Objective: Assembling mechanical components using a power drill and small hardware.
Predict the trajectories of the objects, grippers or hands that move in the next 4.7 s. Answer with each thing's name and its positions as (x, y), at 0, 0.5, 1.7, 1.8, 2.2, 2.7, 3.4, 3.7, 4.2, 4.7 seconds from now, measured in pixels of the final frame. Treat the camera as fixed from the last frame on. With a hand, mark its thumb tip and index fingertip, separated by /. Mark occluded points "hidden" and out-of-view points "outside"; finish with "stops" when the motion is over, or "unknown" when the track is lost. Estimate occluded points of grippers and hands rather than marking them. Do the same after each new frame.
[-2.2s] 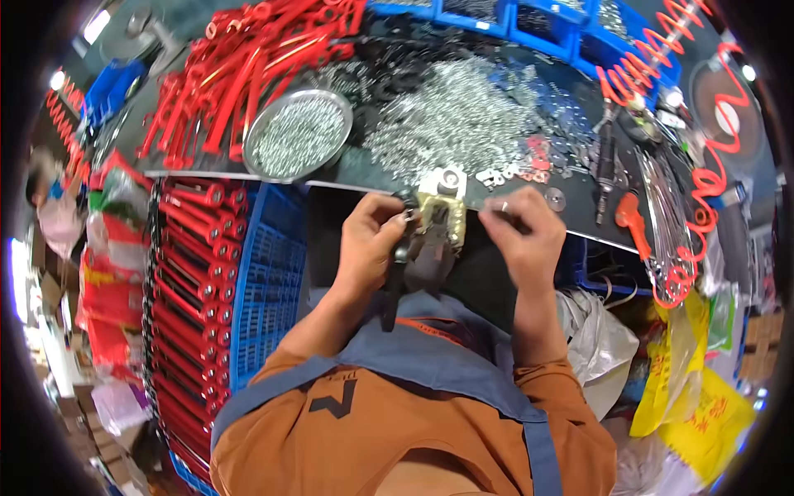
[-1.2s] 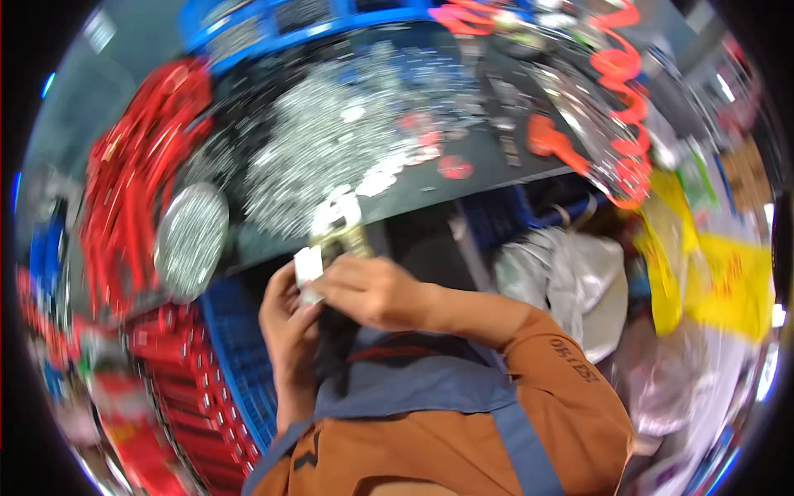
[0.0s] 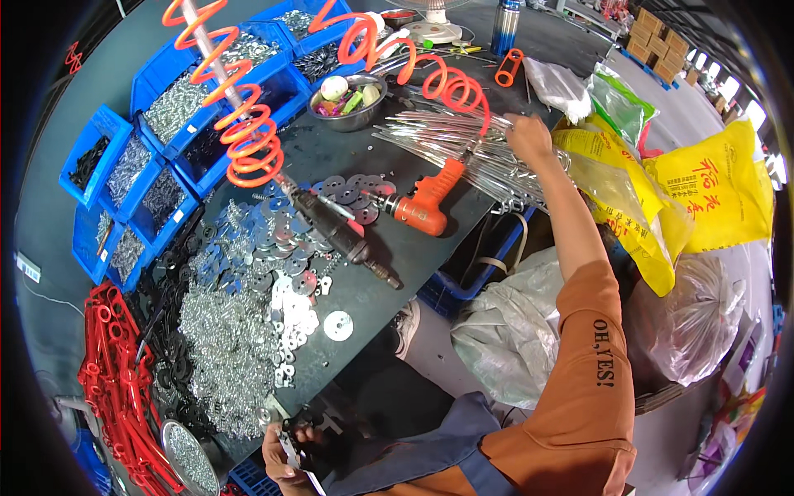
black caulking gun handle: (305, 440) (307, 431) (302, 433) (299, 450) (283, 458) (291, 484) (218, 469) (238, 479) outside outside
hooked steel rod: hidden hidden hidden (491, 195) (473, 314) (321, 460) (306, 462) outside outside outside
small flat metal plate: (289, 450) (290, 452) (284, 425) (283, 442) (275, 452) (266, 464) hidden hidden hidden hidden
left hand: (294, 469)/(282, 427) (290, 463)/(281, 421) (294, 453)/(276, 404) (291, 467)/(272, 422) (295, 469)/(263, 443) (275, 474)/(246, 457) (252, 475)/(215, 474) outside outside outside/(263, 483)
right hand: (510, 132)/(507, 123) (484, 109)/(498, 112) (474, 180)/(484, 177) (484, 184)/(491, 184) (468, 310)/(459, 295) (376, 459)/(333, 468) (334, 470)/(307, 461) (257, 485)/(260, 477) (306, 485)/(293, 472) (324, 299)/(322, 284)

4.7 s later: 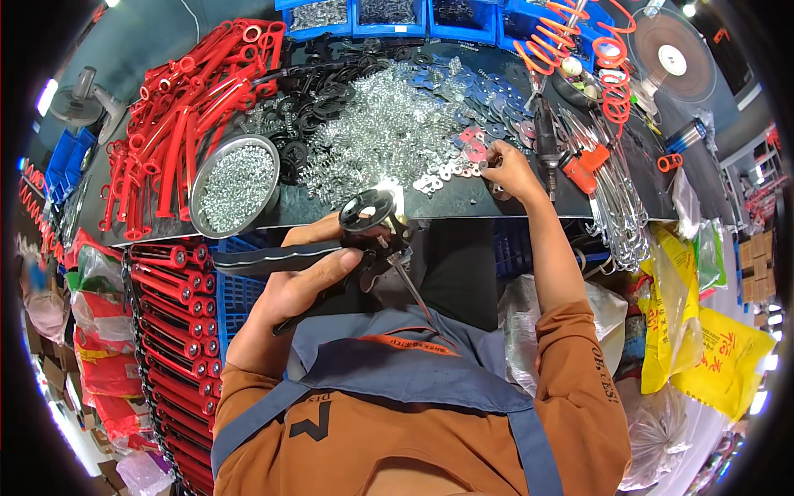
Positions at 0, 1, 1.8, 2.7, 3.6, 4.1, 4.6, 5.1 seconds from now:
black caulking gun handle: (345, 243) (369, 245) (380, 266) (380, 305) (390, 269) (386, 279) stops
hooked steel rod: (414, 291) (436, 292) (429, 303) (349, 360) hidden hidden hidden hidden
black plastic ring: hidden hidden hidden hidden hidden (406, 220) (390, 239) (388, 242)
left hand: (356, 260)/(381, 231) (395, 255)/(389, 247) (405, 270)/(405, 264) (403, 295)/(427, 266) (417, 263)/(404, 222) (351, 280)/(356, 258) (375, 253)/(373, 240) (379, 249)/(374, 243)
right hand: (485, 170)/(490, 161) (419, 243)/(419, 216) (502, 129)/(501, 123) (441, 252)/(402, 256) (305, 149)/(312, 145) (410, 207)/(416, 226) (401, 230)/(407, 249) (397, 237)/(415, 248)

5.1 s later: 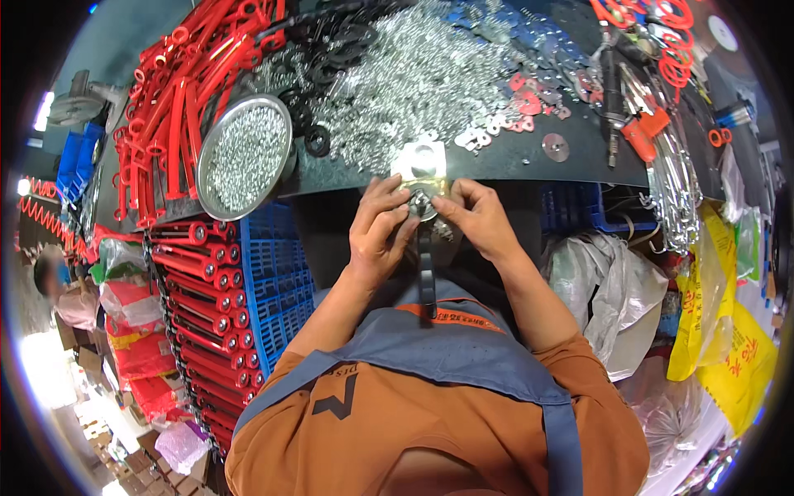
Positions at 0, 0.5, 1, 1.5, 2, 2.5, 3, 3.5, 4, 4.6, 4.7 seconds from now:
red caulking gun frame: hidden hidden (156, 136) (199, 174) (345, 126) (381, 108) (385, 100) (382, 108) (374, 124) stops
round metal disc with holes: (555, 148) (552, 147) (549, 146) (530, 177) (479, 206) (423, 205) (425, 199) (423, 204) stops
black plastic ring: (422, 203) (436, 190) (436, 190) hidden hidden hidden hidden hidden hidden hidden hidden
left hand: (413, 218)/(407, 212) (216, 181)/(206, 173) (153, 140)/(171, 145) (374, 234)/(360, 147) (417, 228)/(406, 158) (420, 229)/(394, 169) (418, 233)/(416, 181) (416, 228)/(418, 195) (305, 191)/(288, 161) (233, 132)/(244, 128) (228, 132)/(240, 127)
right hand: (433, 204)/(454, 215) (568, 186)/(565, 167) (559, 145)/(558, 140) (542, 178)/(539, 170) (495, 214)/(498, 204) (442, 219)/(436, 209) (438, 242)/(431, 214) (446, 225)/(440, 208) (654, 143)/(649, 115) (660, 156)/(663, 137) (666, 158)/(668, 139)

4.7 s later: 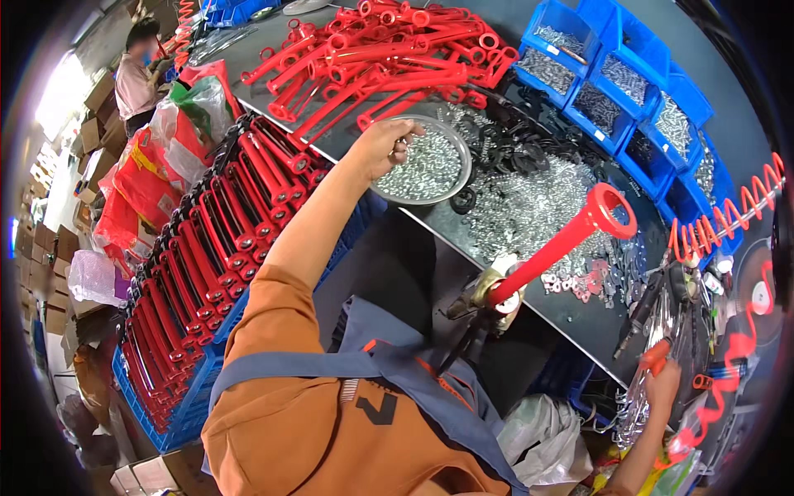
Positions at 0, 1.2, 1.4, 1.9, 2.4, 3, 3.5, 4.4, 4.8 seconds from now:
red caulking gun frame: (561, 246) (561, 246) (561, 246) (551, 231) (553, 232) (556, 283) (588, 281) (558, 239) (555, 234)
orange pneumatic drill: (654, 358) (563, 390) (558, 391) (590, 367) (567, 331) (584, 326) (589, 325) (598, 323) (569, 394)
left hand: (413, 130)/(421, 135) (469, 307)/(476, 321) (471, 309)/(476, 324) (478, 320)/(490, 311) (474, 318)/(491, 308) (474, 321)/(488, 314) (476, 318)/(497, 309) (483, 317)/(489, 306) (451, 294)/(466, 300)
right hand: (654, 373)/(664, 360) (532, 413)/(527, 382) (528, 412)/(525, 382) (564, 385)/(563, 354) (563, 351)/(554, 327) (564, 327)/(547, 304) (564, 304)/(547, 286) (584, 357)/(585, 323) (532, 418)/(540, 385)

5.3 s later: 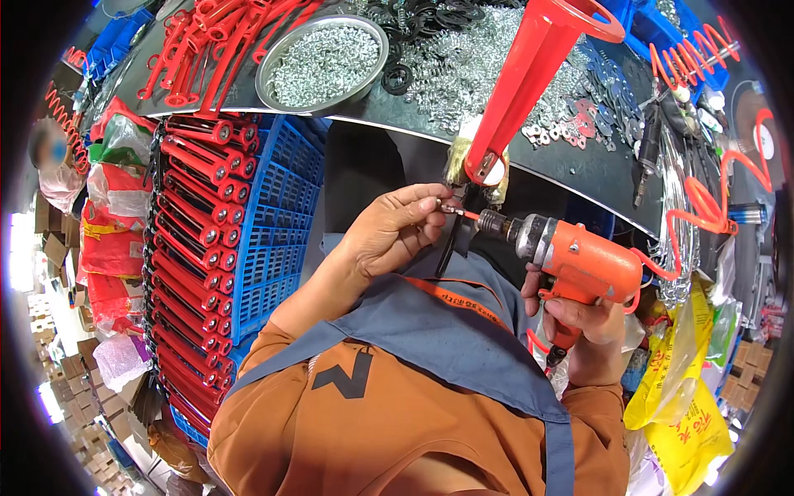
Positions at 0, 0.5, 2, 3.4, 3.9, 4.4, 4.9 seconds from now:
black caulking gun handle: (457, 232) (457, 232) (470, 238) (455, 228) (423, 231) (429, 250) (450, 218)
hooked steel rod: hidden hidden hidden hidden hidden (303, 109) (485, 146)
red caulking gun frame: (524, 77) (524, 77) (581, 114) (477, 66) (383, 90) (274, 81) (499, 91)
orange pneumatic drill: (583, 264) (577, 263) (583, 181) (667, 215) stops
round metal disc with holes: (490, 170) (490, 170) hidden hidden (490, 204) (426, 211) hidden
left hand: (429, 188)/(442, 194) (428, 195)/(442, 199) (496, 201)/(482, 153) (488, 160)/(498, 125) (450, 193)/(474, 139) (217, 148)/(377, 87) (510, 174)/(503, 144)
right hand: (548, 309)/(542, 260) (545, 300)/(535, 254) (576, 213)/(556, 174) (449, 190)/(452, 169) (453, 216)/(464, 208) (488, 213)/(457, 246) (486, 136)/(502, 120)

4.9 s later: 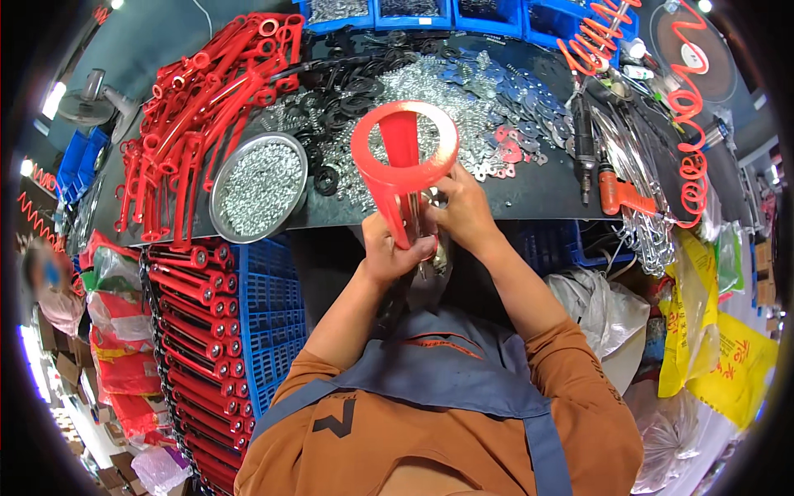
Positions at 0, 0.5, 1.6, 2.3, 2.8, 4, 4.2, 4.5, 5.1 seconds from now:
hooked steel rod: (416, 217) (422, 212) (405, 209) (402, 222) (406, 220) (393, 212) (402, 223) (397, 221) (414, 200)
red caulking gun frame: (401, 174) (409, 161) (380, 175) (373, 193) (378, 190) (365, 182) (374, 194) (363, 190) (395, 157)
black pneumatic screwdriver: (583, 136) (583, 136) (583, 136) (583, 136) (583, 136) (577, 128) (595, 130) (611, 151) (593, 147)
round metal plunger disc: hidden hidden (386, 172) (379, 194) (386, 190) (369, 181) (382, 196) (375, 195) (410, 157)
left hand: (438, 240)/(427, 212) (441, 234)/(429, 211) (425, 234)/(415, 193) (423, 237)/(414, 199) (424, 237)/(415, 199) (418, 231)/(412, 200) (422, 236)/(412, 201) (422, 238)/(414, 203) (433, 231)/(424, 192)
right hand: (418, 204)/(428, 183) (432, 185)/(420, 158) (498, 111)/(507, 118) (523, 160)/(519, 143) (538, 204)/(560, 184) (563, 147)/(584, 131) (573, 143)/(578, 134) (589, 142)/(601, 140) (574, 139)/(581, 128)

